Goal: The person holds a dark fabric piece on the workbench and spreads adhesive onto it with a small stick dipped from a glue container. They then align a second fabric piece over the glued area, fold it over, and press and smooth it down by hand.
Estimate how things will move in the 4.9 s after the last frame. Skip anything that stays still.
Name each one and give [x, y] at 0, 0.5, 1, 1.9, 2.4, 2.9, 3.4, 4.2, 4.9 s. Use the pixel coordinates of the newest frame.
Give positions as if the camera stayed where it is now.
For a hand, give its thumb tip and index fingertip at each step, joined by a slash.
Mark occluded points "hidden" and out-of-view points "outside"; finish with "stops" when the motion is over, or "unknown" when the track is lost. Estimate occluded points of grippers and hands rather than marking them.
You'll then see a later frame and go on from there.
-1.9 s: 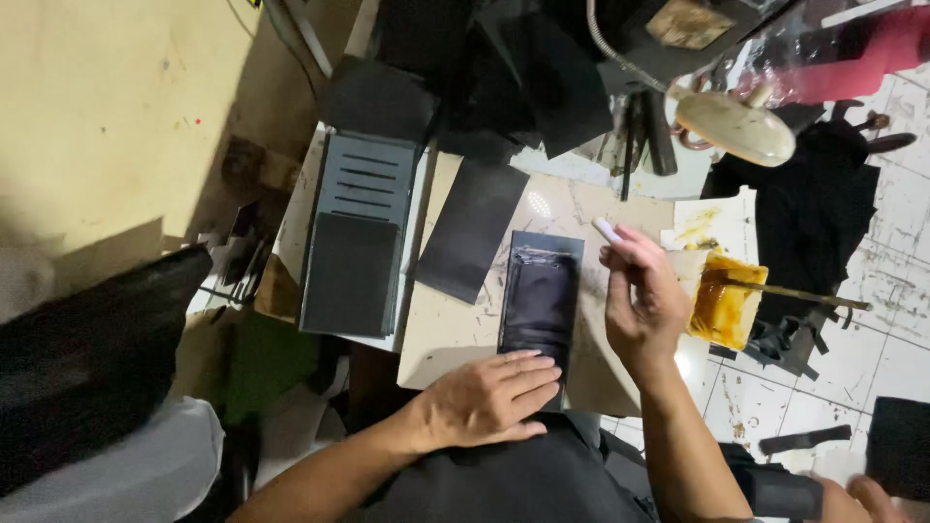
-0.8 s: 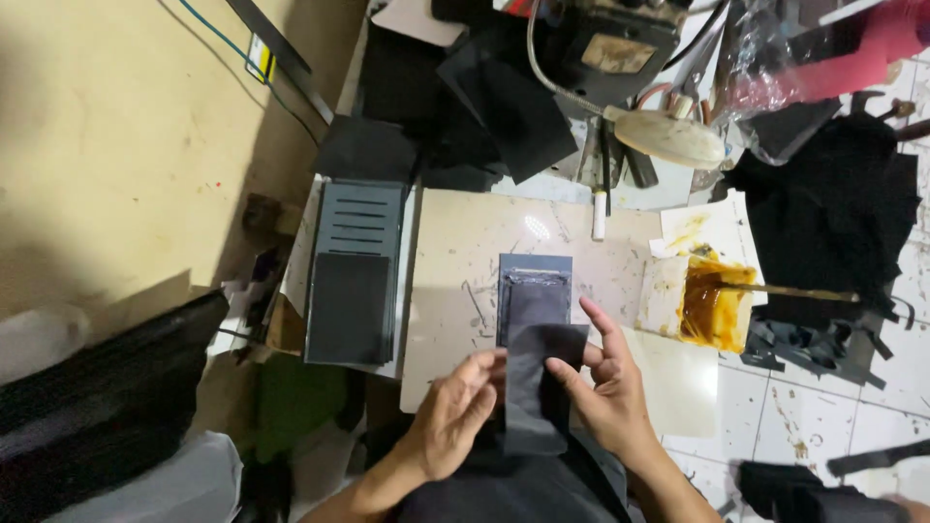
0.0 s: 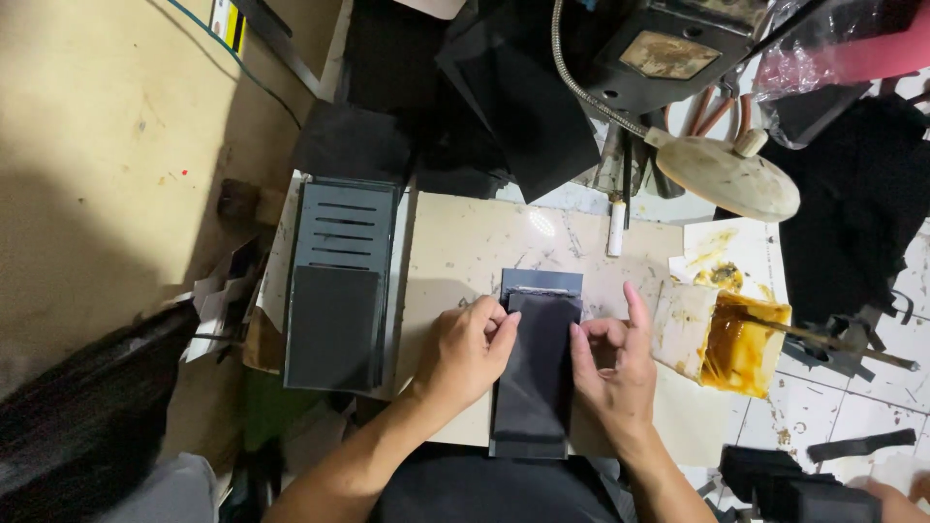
blue-gray wallet panel with card slots: [536, 359] [536, 359] [536, 359] [529, 351] [534, 362] [528, 376] [524, 385] [567, 412] [547, 381]
black rectangular lining fabric: [535, 376] [534, 363] [536, 361] [529, 363] [534, 374] [528, 388] [523, 396] [566, 423] [545, 391]
left hand: [510, 320]/[499, 332] [510, 314]/[494, 326] [509, 316]/[493, 331] [520, 347]/[511, 301] [492, 311]/[508, 291] [523, 327]/[525, 284] [548, 499]/[555, 491] [477, 375]/[473, 333] [527, 327]/[509, 277]
right hand: [578, 333]/[632, 285] [574, 325]/[626, 275] [571, 325]/[622, 273] [535, 285]/[596, 226] [550, 298]/[617, 248] [549, 298]/[608, 235] [529, 270]/[541, 210] [574, 385]/[645, 350] [671, 321]/[718, 293]

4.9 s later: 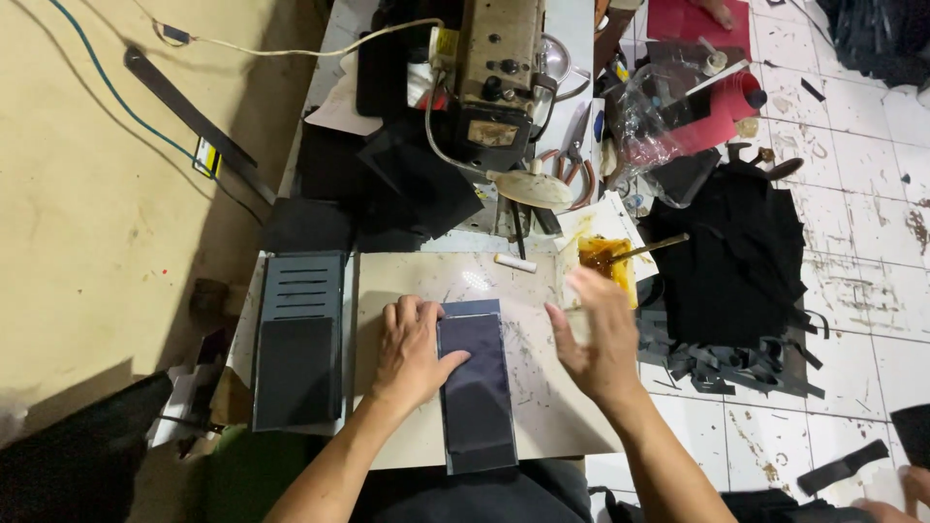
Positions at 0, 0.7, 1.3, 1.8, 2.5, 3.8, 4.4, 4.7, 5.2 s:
blue-gray wallet panel with card slots: [477, 385] [480, 391] [483, 394] [434, 370] [427, 378] [410, 359] [407, 361] [407, 361] [413, 369]
black rectangular lining fabric: [477, 394] [482, 399] [483, 401] [425, 372] [419, 380] [401, 362] [399, 364] [399, 364] [404, 371]
small white glue applicator stick: [516, 263] [517, 279] [601, 296] [595, 253] [615, 273] [485, 310] [490, 344] [497, 369] [593, 255]
left hand: [463, 358]/[439, 317] [469, 361]/[440, 308] [459, 353]/[454, 331] [467, 340]/[483, 325] [465, 341]/[478, 328] [463, 368]/[448, 320] stops
right hand: [546, 305]/[563, 272] [519, 296]/[513, 282] [603, 321]/[611, 292] [595, 253]/[588, 240] [632, 268]/[613, 257] [503, 312]/[472, 292] [500, 348]/[476, 331] [516, 373]/[486, 354] [603, 260]/[593, 238]

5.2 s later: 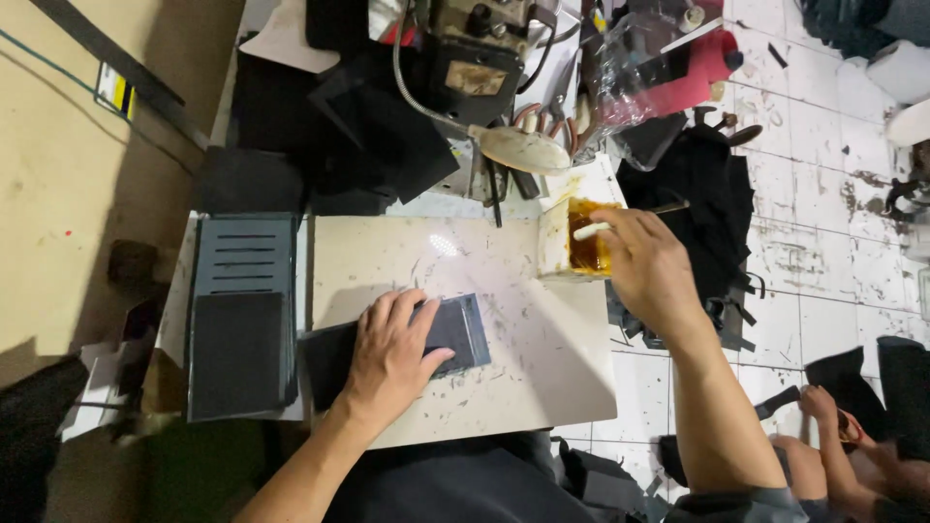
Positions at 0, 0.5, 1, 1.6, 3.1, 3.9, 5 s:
small white glue applicator stick: [591, 230] [603, 245] [484, 288] [475, 317] [478, 350] [590, 237] [475, 320]
right hand: [606, 237]/[596, 213] [617, 241]/[609, 223] [493, 286]/[478, 274] [489, 316]/[468, 303] [498, 351]/[474, 344] [601, 229]/[585, 224] [489, 316]/[469, 307]

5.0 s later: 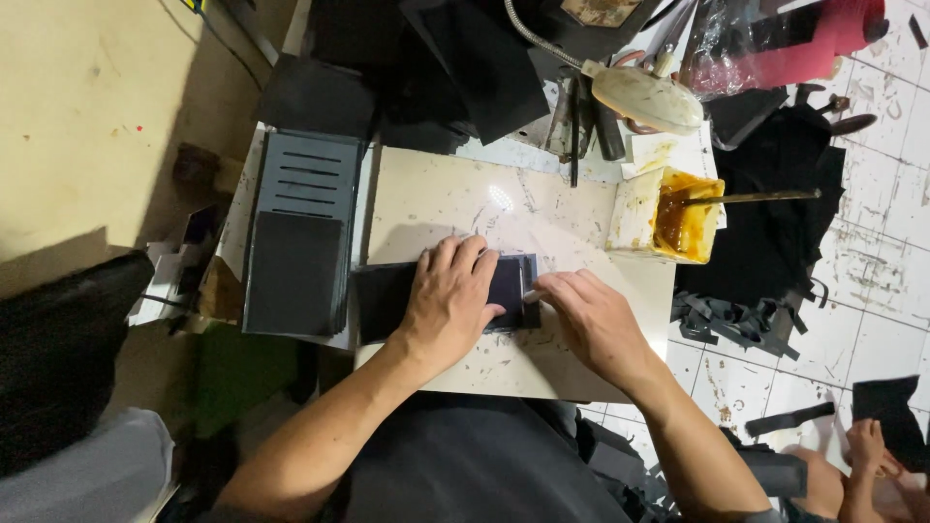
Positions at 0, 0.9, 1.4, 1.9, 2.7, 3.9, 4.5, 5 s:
blue-gray wallet panel with card slots: [448, 298] [454, 327] [491, 319] [493, 311] [491, 310] [495, 313] [501, 308] [504, 304]
black rectangular lining fabric: [439, 299] [448, 332] [495, 331] [494, 320] [491, 318] [497, 322] [500, 315] [500, 310]
small white glue applicator stick: [536, 295] [706, 236] [681, 237] [647, 329] [538, 253] [688, 222] [590, 285] [483, 226]
left hand: [497, 310]/[493, 255] [500, 316]/[500, 287] [489, 273]/[469, 246] [481, 279]/[458, 219] [500, 351]/[503, 302] [495, 397]/[506, 346] [497, 393]/[511, 353] [500, 395]/[508, 366]
right hand: [552, 294]/[532, 280] [728, 246]/[721, 226] [691, 231]/[678, 227] [680, 331]/[668, 322] [557, 256]/[545, 235] [704, 227]/[695, 207] [618, 291]/[608, 266] [499, 227]/[489, 213]

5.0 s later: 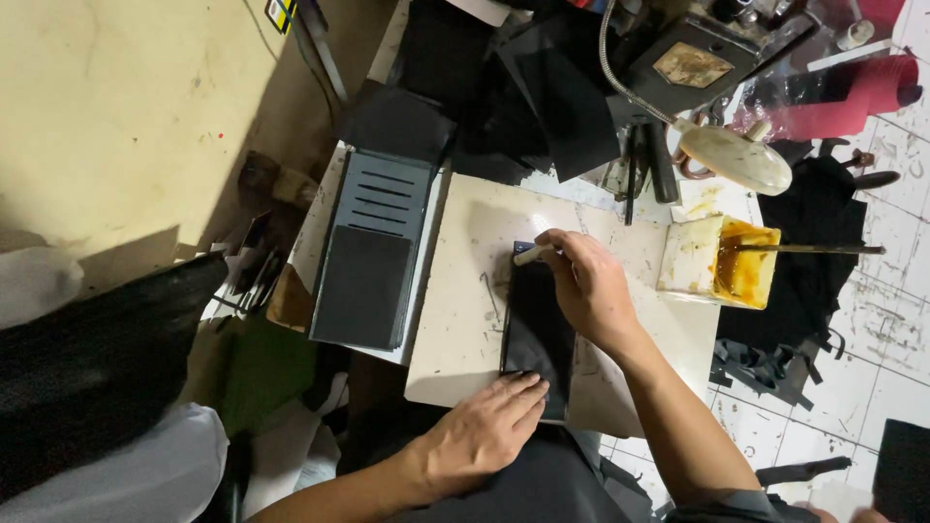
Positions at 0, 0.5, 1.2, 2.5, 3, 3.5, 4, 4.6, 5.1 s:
black rectangular lining fabric: [538, 338] [537, 340] [536, 336] [548, 321] [548, 312] [545, 306] stops
small white glue applicator stick: [533, 254] [528, 262] [539, 323] [619, 222] stops
left hand: [531, 425]/[541, 396] [528, 423]/[541, 395] [522, 413]/[540, 390] [558, 345]/[546, 348] [536, 288]/[525, 293] [534, 275]/[518, 285] [533, 275]/[514, 286] [529, 271]/[507, 280] [533, 312]/[520, 295]
right hand: [549, 257]/[541, 242] [547, 263]/[537, 250] [559, 335]/[546, 315] [578, 356]/[616, 292] [581, 301]/[625, 243] [572, 282]/[624, 237] [572, 277]/[645, 231] [571, 271]/[649, 220] [578, 264]/[654, 215]

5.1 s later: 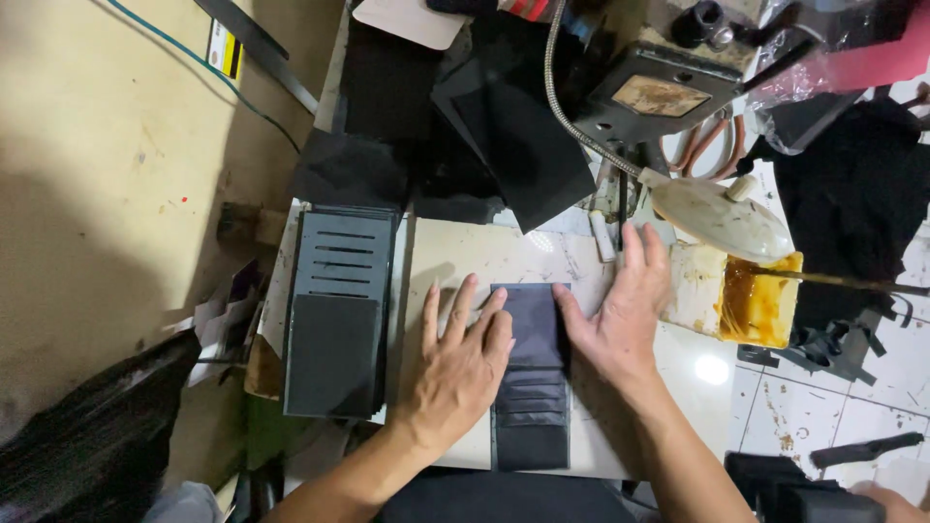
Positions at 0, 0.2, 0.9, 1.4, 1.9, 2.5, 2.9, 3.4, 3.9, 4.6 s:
blue-gray wallet panel with card slots: [530, 376] [528, 382] [522, 379] [520, 372] [519, 375] [536, 399] [550, 383] [746, 426] [630, 397] [630, 397]
black rectangular lining fabric: [532, 330] [528, 333] [529, 334] [514, 326] [522, 334] [532, 346] [561, 354] [848, 450] [692, 423] hidden
left hand: [513, 343]/[498, 327] [473, 312]/[491, 283] [527, 335]/[522, 287] outside/[583, 489] [424, 421]/[445, 435] [470, 387]/[460, 331] [545, 383]/[524, 327] [649, 450]/[660, 414] [631, 443]/[640, 410] [349, 357]/[338, 331]
right hand: [557, 286]/[631, 227] [534, 294]/[605, 234] [543, 297]/[609, 233] [544, 280]/[564, 216] [443, 332]/[449, 240] [664, 346]/[629, 296] [599, 396]/[640, 343] [822, 477]/[842, 469] [730, 470]/[739, 469] [584, 266]/[605, 238]

